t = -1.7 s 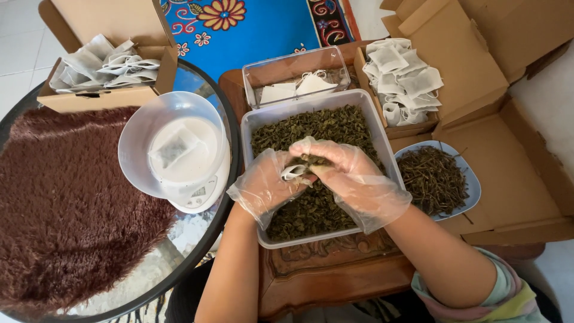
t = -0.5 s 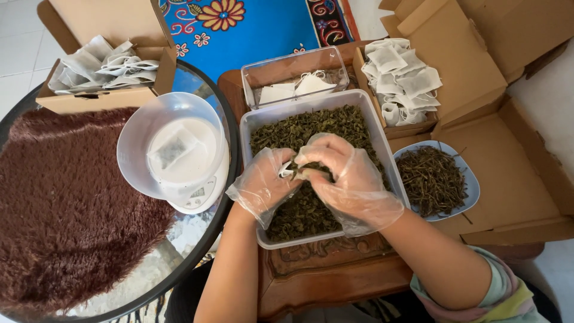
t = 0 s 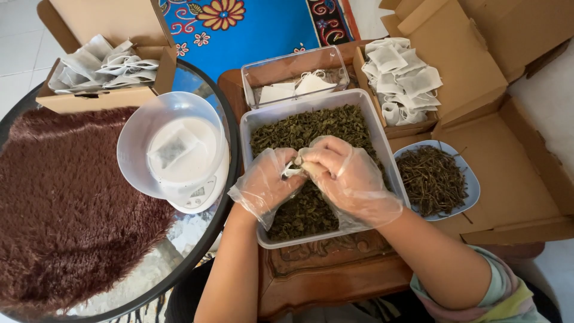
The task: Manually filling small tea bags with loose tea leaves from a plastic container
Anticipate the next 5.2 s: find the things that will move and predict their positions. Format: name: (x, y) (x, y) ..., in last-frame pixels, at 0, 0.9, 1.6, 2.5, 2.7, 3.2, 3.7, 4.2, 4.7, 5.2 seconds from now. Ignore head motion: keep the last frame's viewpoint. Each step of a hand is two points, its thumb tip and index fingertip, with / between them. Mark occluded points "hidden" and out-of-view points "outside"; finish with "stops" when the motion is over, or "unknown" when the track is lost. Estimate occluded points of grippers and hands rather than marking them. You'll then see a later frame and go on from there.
white drawstring tea bag: (291, 170) (297, 157) (302, 160) (299, 165) (300, 165) (299, 166) (296, 164) (297, 148) (285, 139) (283, 141)
left hand: (304, 177)/(299, 166) (304, 167)/(297, 138) (298, 153)/(299, 136) (290, 150)/(294, 157) (290, 152)/(294, 157) (295, 154)/(299, 160) (295, 156)/(298, 158) (299, 157)/(295, 142) (280, 145)/(273, 134) (284, 149)/(280, 137)
right hand: (308, 167)/(301, 160) (321, 151)/(310, 145) (320, 156)/(306, 148) (312, 159)/(308, 151) (313, 156)/(310, 151) (309, 166)/(307, 165) (308, 173)/(303, 169) (326, 149)/(319, 145) (307, 220)/(292, 208) (294, 194)/(294, 185)

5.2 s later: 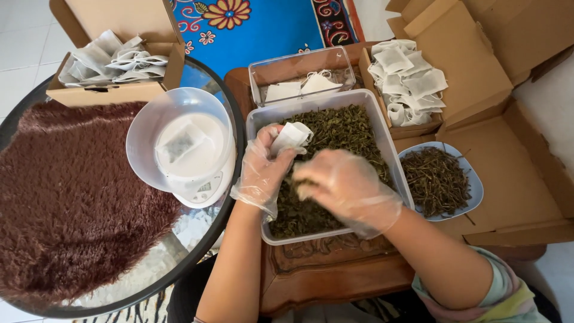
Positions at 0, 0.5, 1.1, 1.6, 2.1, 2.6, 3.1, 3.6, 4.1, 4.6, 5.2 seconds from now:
white drawstring tea bag: (291, 138) (297, 151) (301, 152) (303, 151) (303, 150) (304, 153) (301, 155) (301, 156) (301, 154) stops
left hand: (292, 146)/(288, 134) (300, 158)/(303, 146) (303, 161)/(306, 146) (306, 161)/(306, 146) (304, 160)/(305, 147) (310, 162)/(308, 148) (316, 165)/(313, 148) (317, 163)/(320, 151) (316, 164)/(314, 147) (316, 169)/(315, 158) (315, 172)/(316, 157)
right hand: (300, 191)/(300, 182) (330, 150)/(328, 138) (326, 152)/(326, 132) (332, 145)/(327, 136) (332, 149)/(328, 129) (326, 148)/(322, 139) (313, 164)/(302, 154) (323, 155)/(310, 155) (315, 165)/(304, 155) (318, 162)/(311, 154) (320, 158)/(314, 151)

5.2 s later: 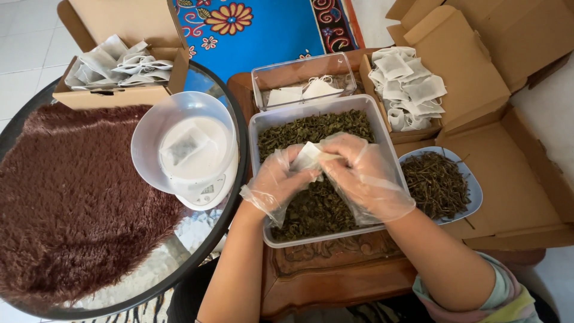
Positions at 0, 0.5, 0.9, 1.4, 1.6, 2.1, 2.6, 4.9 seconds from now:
white drawstring tea bag: (307, 157) (311, 159) (334, 165) (316, 151) (239, 156) (178, 153) stops
left hand: (317, 175)/(318, 161) (323, 176)/(320, 159) (320, 188)/(315, 177) (322, 189)/(318, 178) (324, 190)/(319, 183) (326, 192)/(309, 197) (312, 207)/(296, 203) (319, 199)/(309, 182)
right hand: (323, 162)/(316, 155) (321, 156)/(324, 151) (340, 152)/(340, 146) (324, 152)/(321, 142) (259, 158)/(254, 152) (271, 141)/(272, 133) (317, 201)/(325, 177) (199, 133)/(204, 121)

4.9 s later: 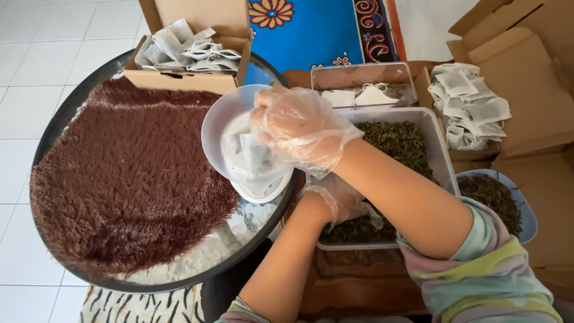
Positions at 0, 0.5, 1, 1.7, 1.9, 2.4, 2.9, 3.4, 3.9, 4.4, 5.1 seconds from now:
white drawstring tea bag: (254, 153) (258, 154) (255, 135) (362, 147) (359, 146) (360, 160) (360, 163) (354, 155) (354, 156) (350, 157) (354, 162)
left hand: (372, 209)/(357, 190) (376, 207)/(360, 188) (365, 191)/(358, 190) (370, 157)/(369, 148) (367, 154)/(368, 149) (371, 160)/(373, 160) (374, 165)/(372, 171) (360, 153)/(360, 155) (364, 152)/(363, 156) (359, 155)/(364, 162) (365, 159)/(367, 173)
right hand: (270, 130)/(275, 118) (262, 161)/(276, 137) (270, 136)/(277, 130) (385, 145)/(387, 130) (391, 146)/(380, 136) (371, 166)/(371, 161) (377, 173)/(382, 175) (394, 156)/(399, 151) (391, 150)/(398, 151) (371, 176)/(361, 164) (366, 177)/(373, 176)

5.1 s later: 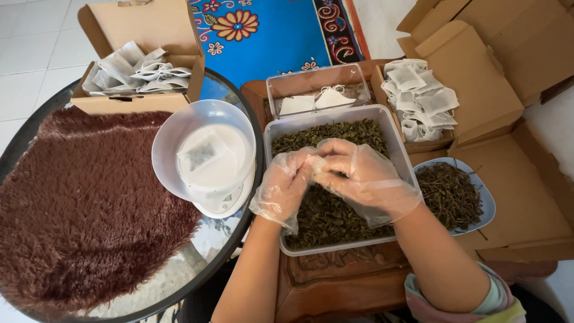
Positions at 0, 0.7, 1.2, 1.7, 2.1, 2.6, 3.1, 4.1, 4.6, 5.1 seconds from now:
white drawstring tea bag: (314, 164) (318, 159) (324, 140) (202, 154) (210, 159) stops
white drawstring tea bag: (333, 99) (333, 99) (333, 99) (333, 99) hidden hidden hidden (332, 88) (323, 92) (326, 91)
left hand: (315, 160)/(319, 174) (327, 170)/(326, 149) (336, 201)/(333, 189) (336, 200)/(326, 185) (339, 203)/(334, 183) (333, 204)/(330, 191) (331, 204)/(328, 191) (333, 203)/(330, 190) (334, 204)/(330, 191) (335, 180)/(332, 173)
right hand: (318, 178)/(326, 176) (328, 157)/(326, 153) (332, 136)/(326, 124) (211, 143)/(191, 115) (284, 110)/(269, 87) (312, 95)/(313, 98) (318, 105)/(319, 100) (336, 79)/(329, 72) (338, 76)/(329, 68) (340, 93)/(339, 86)

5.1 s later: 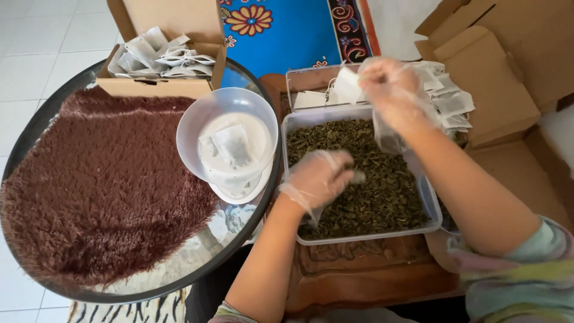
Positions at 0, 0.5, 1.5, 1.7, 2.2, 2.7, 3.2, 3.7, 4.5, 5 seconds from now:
white drawstring tea bag: (350, 86) (339, 144) (339, 167) (348, 170) (344, 180) (336, 157) (334, 160) (334, 172) (334, 176) (332, 167)
handful of dried tea leaves: hidden hidden hidden hidden hidden hidden (353, 182) (375, 149) (362, 163) (337, 165)
left hand: (353, 174)/(350, 167) (344, 149)/(340, 162) (341, 167)/(332, 173) (352, 180)/(342, 180) (341, 190)/(345, 187) (338, 167)/(342, 153) (341, 159)/(340, 150) (342, 179)/(337, 174) (355, 189)/(341, 175) (345, 179)/(338, 170)
right hand: (362, 89)/(362, 82) (345, 165)/(348, 144) (344, 182)/(335, 167) (342, 186)/(331, 159) (346, 202)/(348, 190) (343, 215)/(339, 171) (359, 192)/(344, 176) (378, 160)/(381, 140) (410, 169)/(376, 122) (364, 161)/(362, 151)

